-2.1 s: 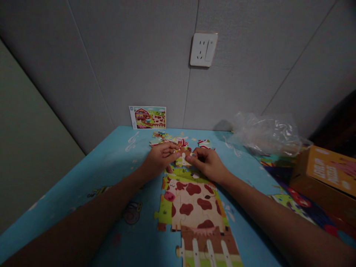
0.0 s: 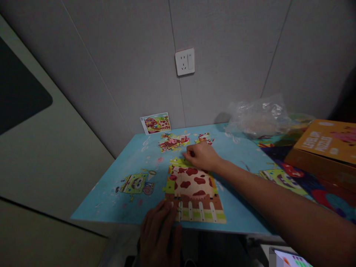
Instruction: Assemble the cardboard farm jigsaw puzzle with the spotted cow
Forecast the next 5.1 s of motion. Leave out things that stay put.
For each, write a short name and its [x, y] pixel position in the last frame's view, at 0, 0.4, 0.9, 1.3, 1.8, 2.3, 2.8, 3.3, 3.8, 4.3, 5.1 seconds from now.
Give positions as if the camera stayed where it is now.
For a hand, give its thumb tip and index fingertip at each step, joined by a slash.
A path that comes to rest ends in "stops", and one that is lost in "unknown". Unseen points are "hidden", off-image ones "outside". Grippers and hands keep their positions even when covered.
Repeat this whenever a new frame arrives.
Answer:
left hand: [170, 224]/[175, 208] [172, 226]/[178, 208] [165, 220]/[175, 208] [163, 224]/[176, 209] [164, 224]/[177, 207] [160, 212]/[172, 200] [156, 144]/[159, 141] [155, 146]/[161, 145] [159, 144]/[162, 143] [154, 144]/[157, 143] [145, 139]/[143, 143]
right hand: [186, 154]/[191, 159] [185, 156]/[191, 161] [183, 160]/[190, 165] [183, 162]/[189, 166] [183, 160]/[180, 153] [187, 158]/[184, 154] [198, 148]/[196, 144] [196, 145]/[195, 145] [197, 144]/[196, 143] [201, 138]/[201, 139] [223, 131]/[232, 137]

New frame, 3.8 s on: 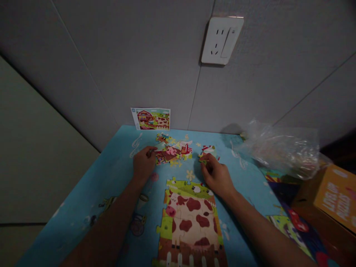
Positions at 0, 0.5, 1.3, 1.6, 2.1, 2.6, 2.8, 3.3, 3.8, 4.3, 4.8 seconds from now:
left hand: [154, 152]/[157, 150] [148, 152]/[152, 149] [137, 147]/[133, 151] [113, 153]/[152, 155] [108, 146]/[152, 147] [109, 155]/[121, 175] [113, 164]/[119, 180] [119, 154]/[121, 176] [146, 147]/[145, 159] [158, 147]/[158, 149] [171, 154]/[167, 152]
right hand: [203, 165]/[201, 161] [210, 159]/[208, 158] [237, 157]/[246, 166] [261, 159]/[234, 156] [250, 156]/[212, 157] [272, 170]/[262, 188] [264, 177]/[263, 189] [250, 162]/[247, 179] [216, 157]/[216, 154] [205, 158]/[209, 152] [199, 163]/[200, 152]

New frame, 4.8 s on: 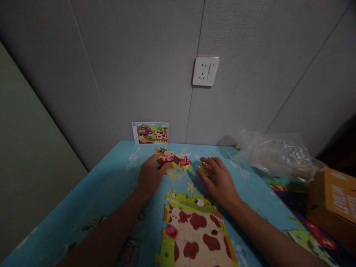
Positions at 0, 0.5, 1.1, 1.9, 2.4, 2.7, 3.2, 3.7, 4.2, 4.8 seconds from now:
pink pig puzzle piece: [167, 158] [191, 169] [206, 164] hidden hidden hidden hidden hidden hidden hidden
brown puzzle piece with green stripe: hidden hidden [191, 177] [203, 165] hidden hidden hidden hidden hidden hidden
cream and red patterned puzzle piece: hidden hidden hidden [188, 177] [202, 162] [202, 166] hidden hidden hidden hidden
green and cream puzzle piece: hidden hidden hidden hidden [186, 182] [187, 183] [206, 163] [206, 163] [206, 163] hidden
red barn puzzle piece with purple patch: hidden hidden hidden hidden hidden hidden hidden hidden [189, 170] [204, 163]
red barn door puzzle piece: hidden hidden hidden hidden hidden hidden hidden [163, 164] [182, 177] [178, 171]
left hand: [170, 164]/[166, 162] [190, 184]/[188, 170] [186, 179]/[183, 169] [185, 179]/[184, 169] [183, 176]/[183, 175] [184, 178]/[183, 177] [164, 166]/[159, 158] [162, 166]/[159, 159] [180, 176]/[185, 166] [174, 168]/[175, 165]
right hand: [199, 171]/[199, 161] [195, 176]/[195, 169] [209, 165]/[212, 172] [209, 163]/[213, 165] [209, 163]/[208, 171] [204, 166]/[205, 169] [212, 163]/[217, 174] [201, 168]/[208, 183] [193, 176]/[192, 170] [207, 164]/[208, 173]

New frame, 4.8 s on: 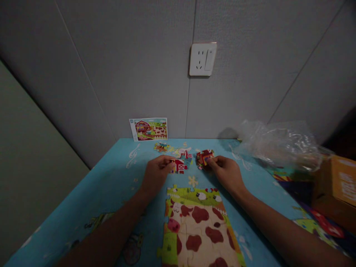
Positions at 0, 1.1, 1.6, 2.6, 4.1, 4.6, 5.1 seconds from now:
red barn door puzzle piece: [178, 166] [206, 157] [204, 155] hidden hidden hidden hidden
red, yellow and purple puzzle piece: hidden [162, 159] [181, 163] [203, 157] [206, 159] stops
blue overalls farmer puzzle piece: [161, 148] [161, 148] [161, 148] [161, 148] [197, 170] [185, 178] [179, 178]
left hand: [174, 163]/[175, 160] [162, 164]/[157, 158] [172, 164]/[172, 162] [163, 165]/[163, 162] [190, 181]/[184, 171] [184, 183]/[184, 178] [177, 180]/[172, 174]
right hand: [208, 158]/[209, 167] [211, 156]/[213, 165] [200, 163]/[202, 171] [210, 154]/[216, 168] [191, 183]/[201, 189] [189, 183]/[201, 188] [191, 178]/[197, 191]

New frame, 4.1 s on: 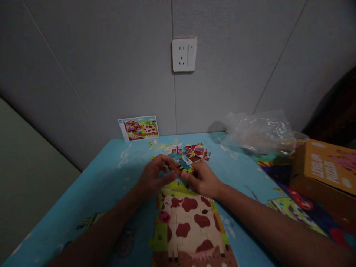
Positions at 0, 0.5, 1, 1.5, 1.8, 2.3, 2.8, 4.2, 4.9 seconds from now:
red, yellow and purple puzzle piece: [196, 152] [196, 152] [196, 152] [196, 152] [196, 152] [196, 152] [196, 152] [192, 152] [174, 160]
blue overalls farmer puzzle piece: [185, 164] [174, 173] [168, 174] [159, 208] [147, 229] [138, 242] [138, 245] [141, 241] [141, 241]
left hand: [178, 175]/[173, 166] [172, 177]/[173, 172] [165, 175]/[162, 170] [156, 203]/[149, 209] [143, 230]/[132, 236] [133, 243]/[122, 244] [140, 239]/[124, 243] [154, 163]/[158, 159] [166, 169]/[172, 162]
right hand: [180, 176]/[190, 181] [177, 177]/[190, 180] [179, 172]/[186, 183] [178, 174]/[187, 185] [178, 174]/[191, 184] [178, 175]/[191, 185] [178, 175]/[191, 185] [195, 154]/[197, 150] [179, 172]/[181, 160]

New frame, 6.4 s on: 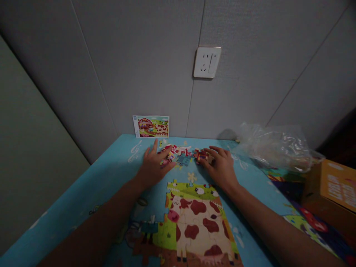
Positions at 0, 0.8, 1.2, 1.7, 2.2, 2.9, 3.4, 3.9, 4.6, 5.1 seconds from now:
green and cream puzzle piece: hidden hidden hidden hidden hidden hidden hidden [203, 156] [191, 159] [174, 151]
red barn puzzle piece with purple patch: hidden [201, 156] [201, 156] [202, 156] [202, 157] [189, 159] [182, 162] [165, 155] hidden hidden
left hand: [174, 165]/[174, 152] [172, 166]/[172, 157] [174, 169]/[175, 151] [173, 169]/[177, 153] [173, 170]/[176, 153] [177, 173]/[182, 159] [176, 168]/[180, 163] [164, 161]/[160, 153] [177, 168]/[178, 146] [172, 160]/[173, 149]
right hand: [201, 159]/[203, 151] [204, 158]/[208, 157] [206, 158]/[207, 153] [208, 158]/[206, 155] [209, 160]/[207, 154] [201, 163]/[197, 162] [200, 162]/[195, 158] [208, 161]/[208, 153] [198, 165]/[196, 156] [197, 164]/[201, 149]

